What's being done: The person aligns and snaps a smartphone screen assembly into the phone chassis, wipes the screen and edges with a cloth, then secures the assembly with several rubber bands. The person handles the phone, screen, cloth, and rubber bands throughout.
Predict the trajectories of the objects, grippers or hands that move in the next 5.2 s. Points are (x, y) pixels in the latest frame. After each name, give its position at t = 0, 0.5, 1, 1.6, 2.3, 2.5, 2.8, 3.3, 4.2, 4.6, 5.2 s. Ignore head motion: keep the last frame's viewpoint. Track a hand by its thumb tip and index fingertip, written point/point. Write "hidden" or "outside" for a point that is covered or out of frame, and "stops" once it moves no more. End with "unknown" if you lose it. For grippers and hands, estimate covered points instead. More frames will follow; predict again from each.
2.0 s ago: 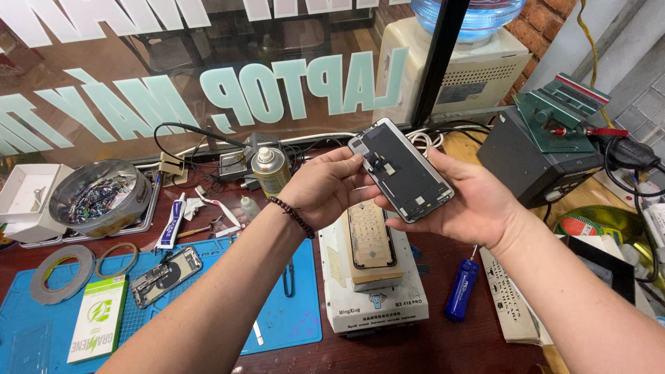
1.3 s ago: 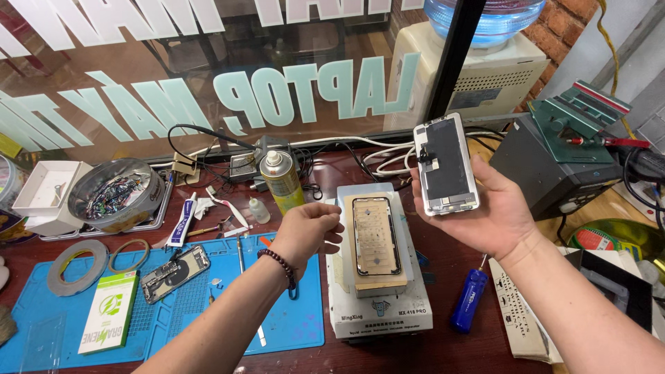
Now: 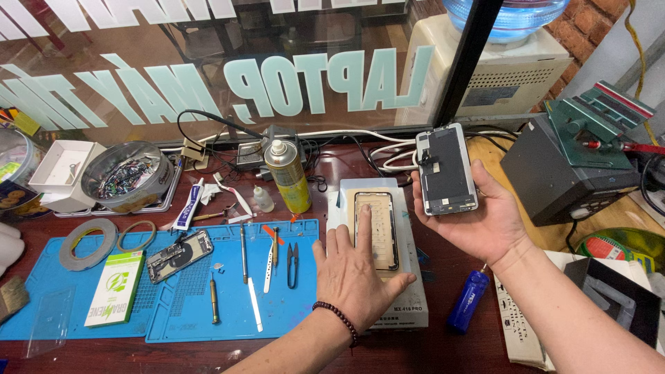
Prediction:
smartphone screen assembly: (446, 170) (455, 174) (453, 175) (452, 169) (457, 159) (450, 153) (441, 166) (442, 179) (414, 178) (389, 193) (380, 198)
thin black screen bezel frame: (376, 231) (376, 231) (374, 229) (367, 223) (374, 220) (379, 221) (376, 216) (379, 208) (361, 218) (364, 212) (366, 206)
left hand: (412, 283)/(360, 205) (401, 276)/(353, 206) (383, 272)/(347, 204) (346, 257)/(328, 185) (336, 244)/(327, 160) (334, 236)/(328, 159) (328, 227)/(319, 156) (326, 183)/(316, 159) (328, 172)/(333, 157) (332, 165)/(334, 151) (337, 160)/(335, 146)
right hand: (478, 160)/(432, 160) (488, 164)/(437, 166) (486, 162)/(437, 164) (481, 156)/(436, 159) (479, 149)/(446, 149) (478, 140)/(439, 143) (469, 151)/(425, 155) (471, 165)/(428, 169) (425, 179)/(407, 173) (395, 195)/(379, 182) (376, 206)/(379, 175)

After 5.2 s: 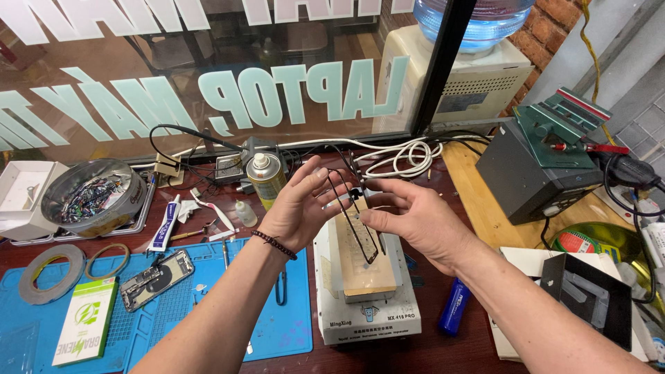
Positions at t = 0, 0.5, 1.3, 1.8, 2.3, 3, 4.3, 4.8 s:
smartphone screen assembly: (367, 208) (358, 213) (353, 215) (351, 215) (351, 214) (358, 212) (356, 215) (352, 215)
right hand: (364, 217)/(364, 185) (357, 221)/(353, 191) (348, 226)/(354, 193) (346, 227)/(355, 194) (346, 228)/(354, 194) (356, 220)/(348, 205) (352, 227)/(348, 208) (346, 230)/(348, 208)

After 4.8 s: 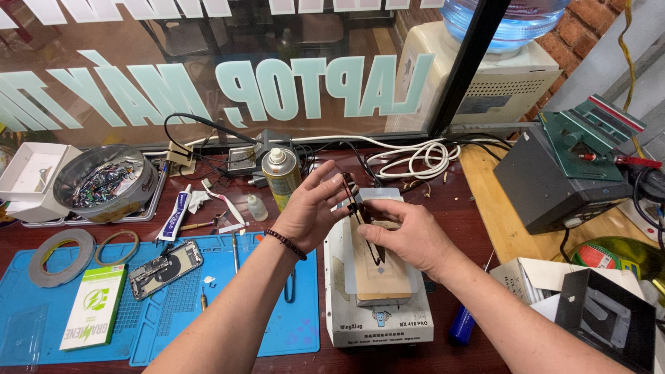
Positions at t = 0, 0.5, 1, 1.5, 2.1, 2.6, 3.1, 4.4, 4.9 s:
smartphone screen assembly: (367, 216) (366, 219) (364, 218) (365, 214) (352, 222) (352, 224) (360, 222) (359, 207) (369, 214)
left hand: (336, 179)/(333, 162) (336, 182)/(334, 162) (336, 181)/(336, 163) (330, 188)/(335, 157) (306, 209)/(321, 210) (326, 218)/(327, 209) (316, 222)/(319, 216) (319, 201)/(317, 203) (331, 208)/(331, 203)
right hand: (360, 232)/(362, 209) (359, 232)/(359, 207) (358, 234)/(358, 206) (365, 238)/(367, 199) (363, 253)/(360, 213) (360, 253)/(357, 214) (413, 208)/(410, 211) (402, 222)/(402, 195) (413, 208)/(417, 204)

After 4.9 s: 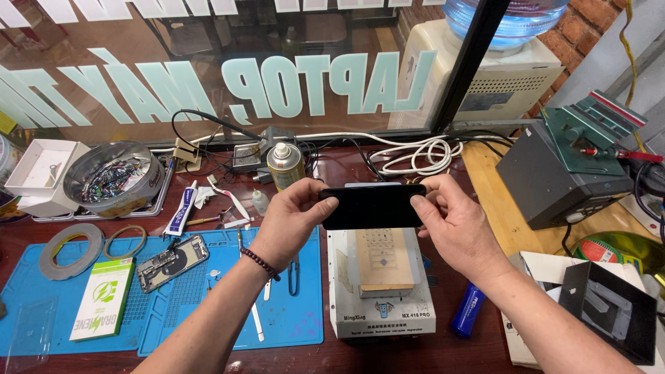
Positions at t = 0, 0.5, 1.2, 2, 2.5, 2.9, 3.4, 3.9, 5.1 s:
smartphone screen assembly: (372, 207) (374, 228) (368, 229) (363, 228) (359, 223) (377, 207) (380, 206) (384, 211) (392, 217)
left hand: (335, 201)/(335, 197) (349, 226)/(354, 219) (350, 227)/(356, 220) (342, 223)/(339, 217) (344, 220)/(337, 202) (362, 196)/(362, 188) (373, 197)/(374, 184) (375, 196)/(371, 183) (353, 178)/(360, 179)
right hand: (415, 201)/(420, 197) (389, 225)/(391, 200) (380, 221)/(379, 214) (373, 217)/(368, 206) (363, 219)/(358, 208) (375, 194)/(375, 167) (385, 189)/(384, 182) (403, 182)/(401, 176) (402, 167)/(396, 163)

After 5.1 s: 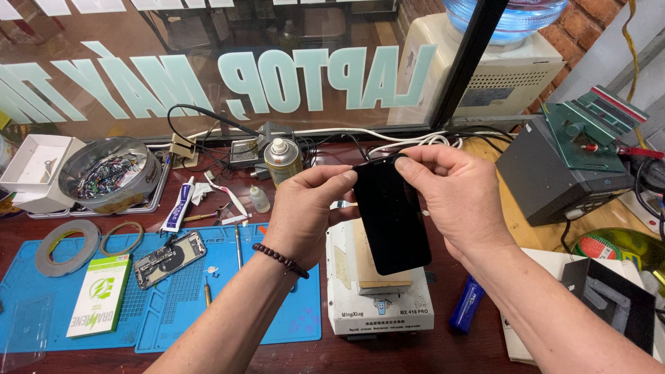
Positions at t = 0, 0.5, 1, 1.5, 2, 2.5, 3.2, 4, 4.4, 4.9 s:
smartphone screen assembly: (391, 214) (390, 213) (390, 218) (408, 222) (407, 226) (361, 183) (360, 191) (366, 175) (363, 183) (360, 196)
left hand: (351, 175)/(358, 176) (348, 176)/(356, 174) (349, 179)/(357, 176) (347, 180)/(375, 166) (360, 184)/(366, 178) (312, 177)/(312, 176) (339, 192)/(337, 193) (342, 180)/(350, 169) (350, 186)/(359, 177) (339, 191)/(342, 183)
right hand: (400, 164)/(394, 159) (393, 166)/(392, 159) (396, 167)/(392, 166) (411, 161)/(402, 160) (403, 162)/(402, 164) (396, 194)/(395, 200) (387, 205)/(380, 194) (394, 167)/(391, 161) (385, 174)/(382, 165) (398, 178)/(399, 159)

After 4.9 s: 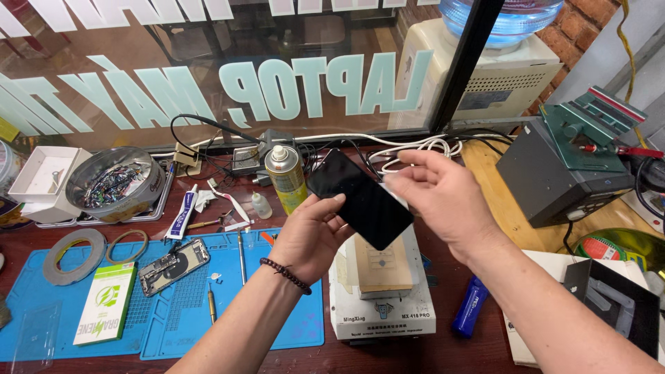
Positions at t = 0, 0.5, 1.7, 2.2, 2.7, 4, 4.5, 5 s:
smartphone screen assembly: (359, 199) (287, 254) (171, 237) (177, 234) (224, 211) (264, 202) (291, 206) (257, 205)
small white wiping cloth: (204, 198) (204, 198) (211, 197) (193, 200) (236, 148) (233, 178) (260, 218) (313, 189)
left hand: (339, 195)/(341, 188) (271, 244)/(278, 245) (158, 229)/(162, 220) (163, 225)/(169, 220) (202, 194)/(220, 193) (259, 184)/(272, 181) (290, 187)/(304, 182) (249, 194)/(260, 185)
right hand: (396, 181)/(397, 162) (401, 179)/(400, 186) (228, 205)/(228, 198) (219, 204)/(224, 199) (288, 152)/(284, 144) (273, 178)/(274, 175) (297, 202)/(300, 201) (327, 185)/(324, 185)

